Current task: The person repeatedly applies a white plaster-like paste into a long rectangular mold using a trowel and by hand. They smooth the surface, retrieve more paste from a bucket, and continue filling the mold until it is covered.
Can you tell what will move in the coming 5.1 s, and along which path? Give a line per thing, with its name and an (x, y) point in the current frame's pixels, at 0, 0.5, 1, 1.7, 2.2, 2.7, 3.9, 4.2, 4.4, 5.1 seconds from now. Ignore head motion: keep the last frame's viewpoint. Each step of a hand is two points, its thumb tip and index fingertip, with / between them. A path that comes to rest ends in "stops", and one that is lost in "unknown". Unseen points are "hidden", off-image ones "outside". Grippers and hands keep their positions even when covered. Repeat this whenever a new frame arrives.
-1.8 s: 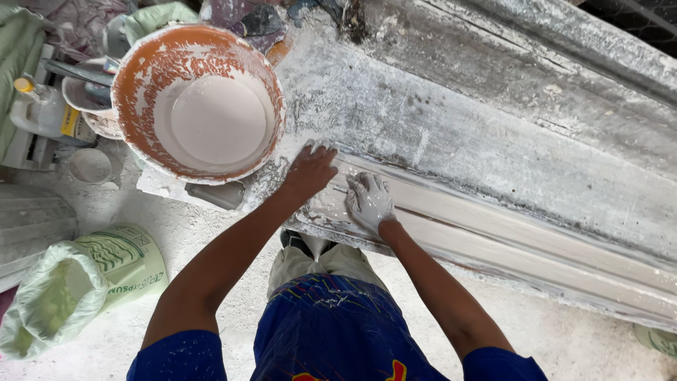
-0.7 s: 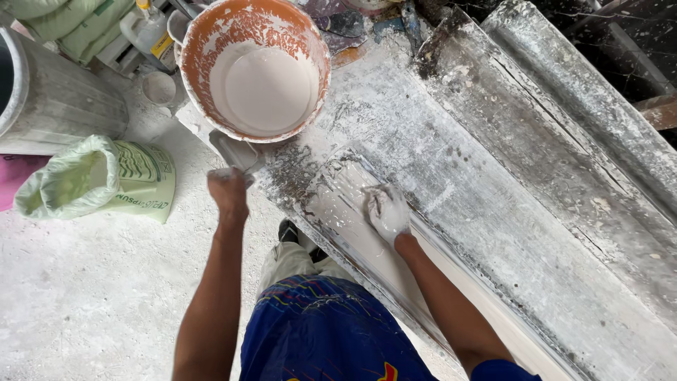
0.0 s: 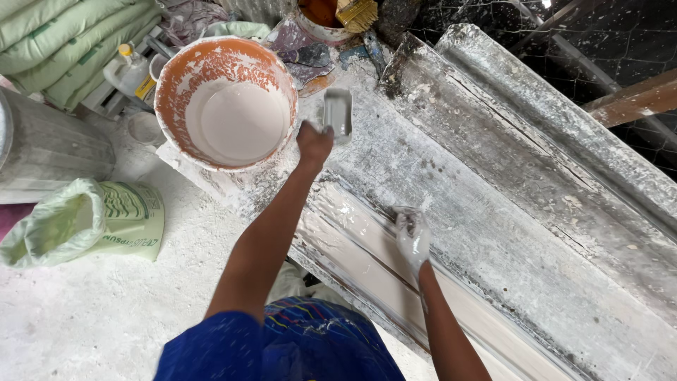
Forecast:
orange plaster bucket: (226, 104) (224, 91) (245, 109) (241, 100) (240, 100) (234, 95) (240, 101) stops
grey rectangular scraper: (337, 114) (334, 88) stops
left hand: (330, 128)/(315, 128) (320, 143)/(300, 109) (180, 91)/(162, 76) (189, 85)/(177, 73) (190, 90)/(179, 76) (189, 88)/(176, 71) (187, 88)/(178, 77) stops
right hand: (399, 219)/(395, 212) (383, 153)/(383, 139) (243, 124)/(253, 121) (258, 131)/(263, 131) (260, 119)/(265, 117) (263, 122)/(267, 118) (251, 148)/(256, 144) (260, 117)/(267, 113) (249, 149)/(256, 145) (260, 151)/(268, 150)

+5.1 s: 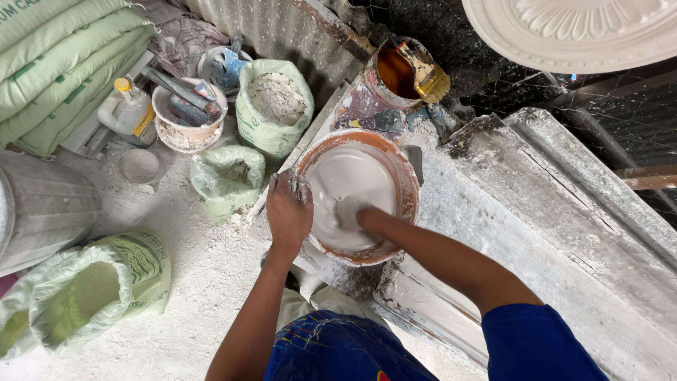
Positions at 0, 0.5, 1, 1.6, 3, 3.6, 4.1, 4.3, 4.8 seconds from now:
orange plaster bucket: (355, 197) (359, 198) (363, 196) (362, 196) (356, 199) (372, 215) (394, 245) (395, 252) (392, 254)
left hand: (305, 188)/(291, 173) (308, 188)/(292, 173) (312, 191)/(300, 169) (309, 183)/(297, 170) (306, 188)/(292, 180) (328, 197)/(321, 187) (355, 255)/(353, 250) (357, 261)/(353, 262) (351, 267)/(349, 279)
right hand: (338, 221)/(342, 217) (315, 227)/(322, 224) (344, 183)/(348, 178) (333, 185)/(331, 198) (416, 186)/(418, 188) (420, 216)/(419, 224) (436, 234)/(434, 240) (435, 243)/(429, 246) (430, 243)/(426, 245)

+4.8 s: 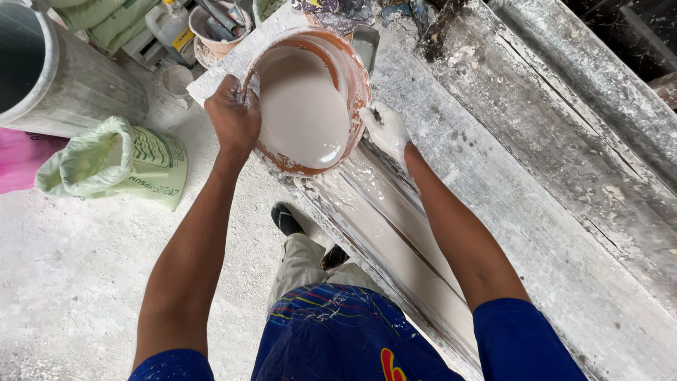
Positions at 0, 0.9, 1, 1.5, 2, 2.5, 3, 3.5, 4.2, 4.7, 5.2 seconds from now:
orange plaster bucket: (307, 101) (313, 107) (315, 105) (316, 107) (324, 110) (350, 123) (383, 142) (407, 167) (564, 304) outside outside
left hand: (250, 89)/(243, 96) (264, 102)/(256, 110) (266, 98)/(260, 107) (268, 98)/(262, 106) (277, 99)/(271, 107) (307, 108)/(301, 112) (352, 131)/(345, 134) (387, 159)/(379, 166) (564, 323)/(559, 336) outside outside
right hand: (362, 111)/(363, 119) (366, 114)/(368, 122) (369, 112)/(370, 121) (368, 115)/(370, 125) (375, 121)/(375, 128) (398, 138)/(398, 146) (426, 152)/(424, 162) (450, 174)/(447, 181) (584, 300)/(577, 304) outside outside

